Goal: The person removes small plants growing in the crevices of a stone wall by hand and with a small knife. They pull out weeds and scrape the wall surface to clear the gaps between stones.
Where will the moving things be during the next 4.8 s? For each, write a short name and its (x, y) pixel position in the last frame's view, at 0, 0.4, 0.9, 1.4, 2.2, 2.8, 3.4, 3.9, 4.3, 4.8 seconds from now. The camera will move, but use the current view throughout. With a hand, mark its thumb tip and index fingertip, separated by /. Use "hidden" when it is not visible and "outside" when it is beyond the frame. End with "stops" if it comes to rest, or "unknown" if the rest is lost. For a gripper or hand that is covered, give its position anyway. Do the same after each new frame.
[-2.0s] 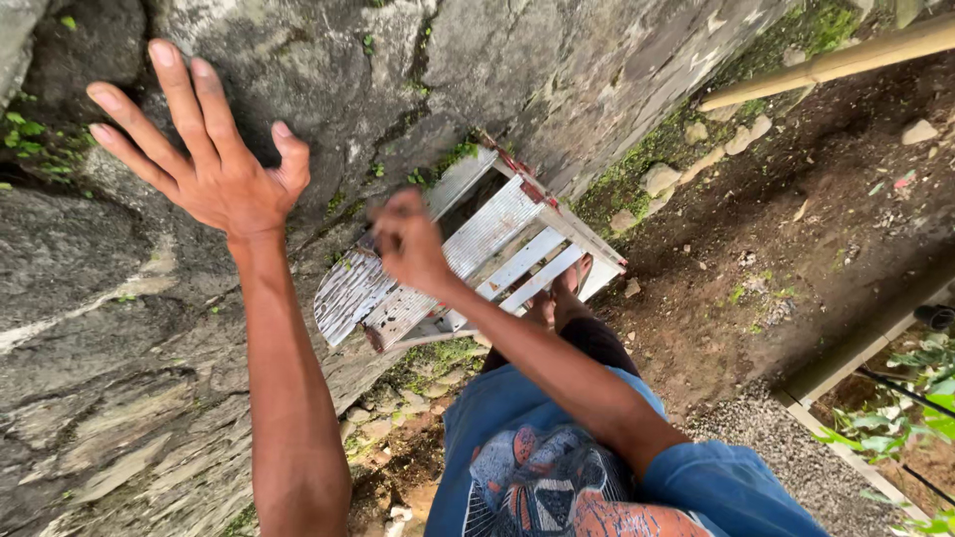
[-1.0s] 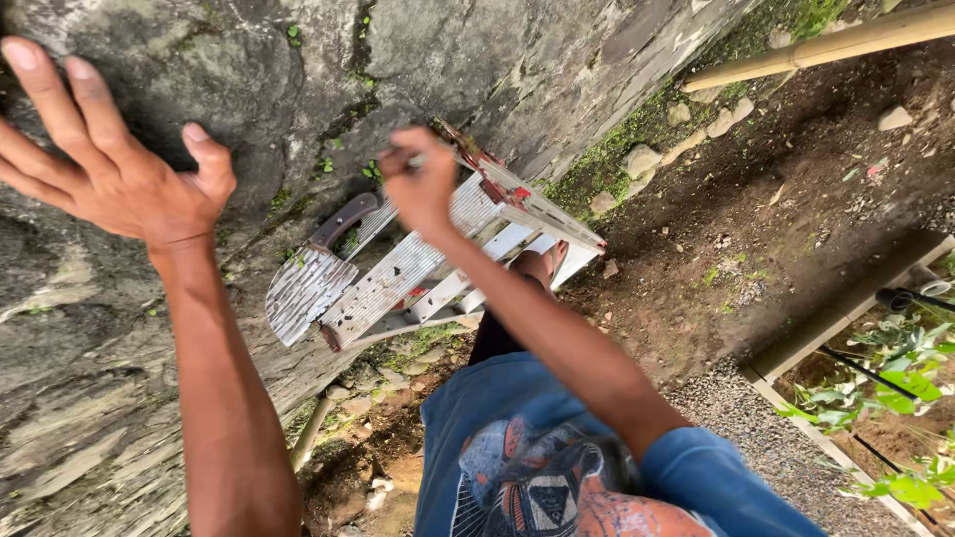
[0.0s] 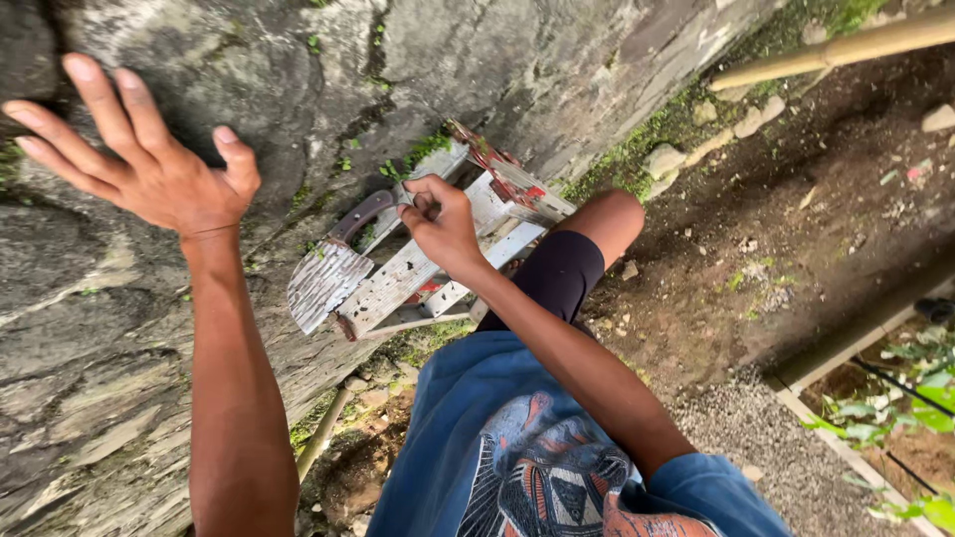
small knife with dark handle: (413, 200) (406, 195) (436, 195) (434, 184) (401, 161) (363, 228) (371, 223) (429, 184) (531, 130) (558, 57)
left hand: (212, 128)/(125, 78) (210, 136)/(106, 88) (224, 139)/(130, 87) (197, 152)/(114, 104) (307, 175)/(307, 168) (261, 145)/(259, 137) (272, 121)/(262, 124) (271, 115)/(262, 128) (295, 119)/(275, 129) (300, 92)/(280, 114)
right hand: (406, 206)/(408, 192) (404, 206)/(404, 187) (433, 208)/(434, 188) (435, 205)/(436, 179) (406, 192)/(403, 148) (393, 243)/(362, 209) (399, 239)/(364, 196) (426, 199)/(408, 164) (495, 107)/(483, 60) (496, 63)/(500, 30)

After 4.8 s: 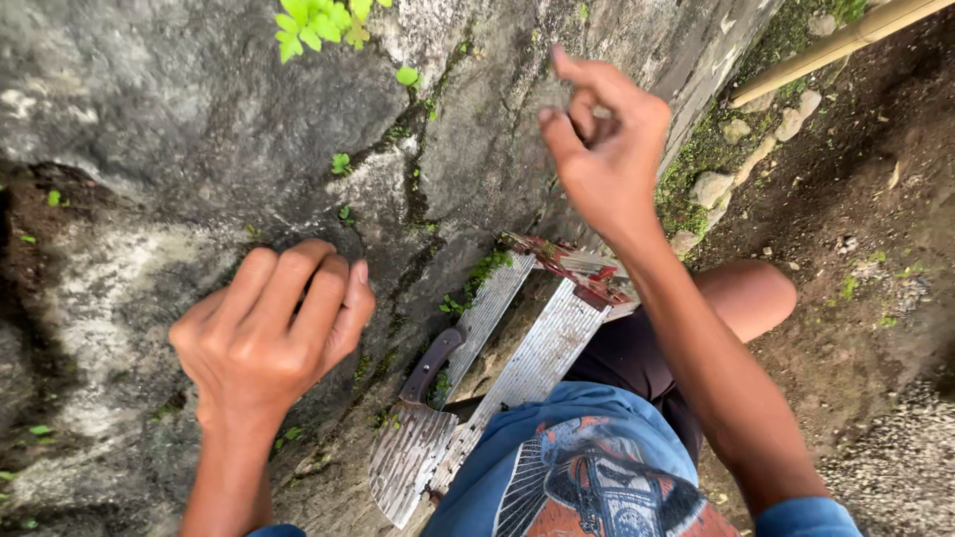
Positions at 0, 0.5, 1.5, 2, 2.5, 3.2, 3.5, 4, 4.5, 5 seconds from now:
small knife with dark handle: (594, 127) (527, 161) (456, 173) (438, 270) (408, 187) (470, 197) (474, 169) (428, 84) (462, 118) (457, 90)
light green fern sprig: (328, 19) (328, 19) (328, 19) (328, 19) (328, 19) (328, 19) (328, 19) (385, 8) (410, 41) hidden
left hand: (347, 252)/(331, 282) (339, 249)/(328, 275) (347, 261)/(327, 287) (337, 262)/(321, 287) (316, 263)/(302, 289) (431, 335)/(412, 333) (326, 311)/(321, 310) (298, 273)/(293, 289) (312, 265)/(303, 288) (311, 259)/(303, 283)
right hand: (527, 153)/(525, 122) (522, 181)/(498, 135) (508, 253)/(468, 202) (503, 252)/(455, 207) (462, 250)/(398, 210) (520, 214)/(445, 171) (534, 203)/(469, 149) (544, 134)/(476, 87) (517, 147)/(454, 94) (513, 145)/(440, 64)

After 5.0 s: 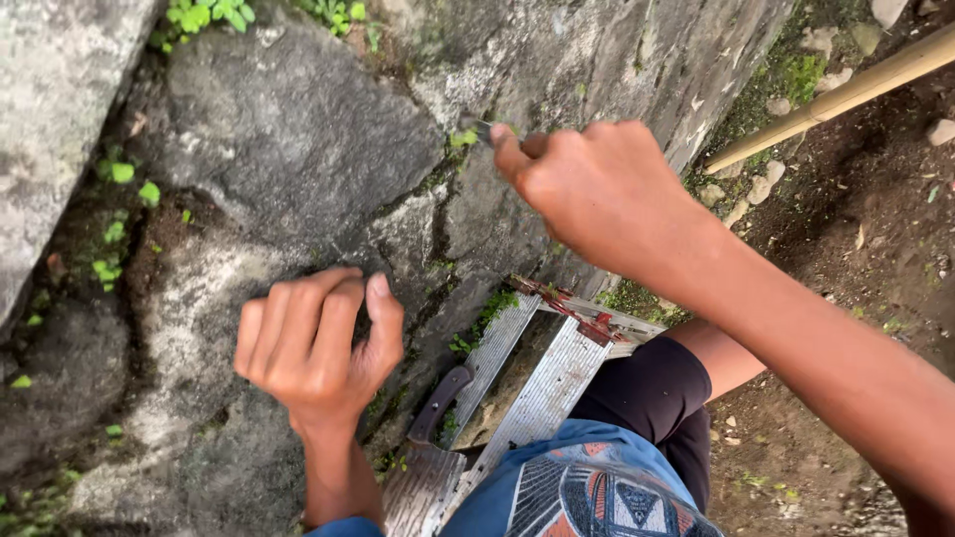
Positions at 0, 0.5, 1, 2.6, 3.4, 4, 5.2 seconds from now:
small knife with dark handle: (489, 131) (452, 108) (563, 58) hidden (472, 56) (401, 93) (417, 355)
left hand: (364, 273)/(355, 295) (365, 275)/(354, 301) (366, 285)/(355, 308) (372, 280)/(359, 299) (379, 280)/(360, 302) (374, 281)/(356, 301) (377, 327)/(361, 330)
right hand: (535, 175)/(476, 111) (554, 174)/(496, 116) (502, 76)/(504, 21) outside (485, 65)/outside (459, 114)/(351, 24) (416, 244)/(414, 238)

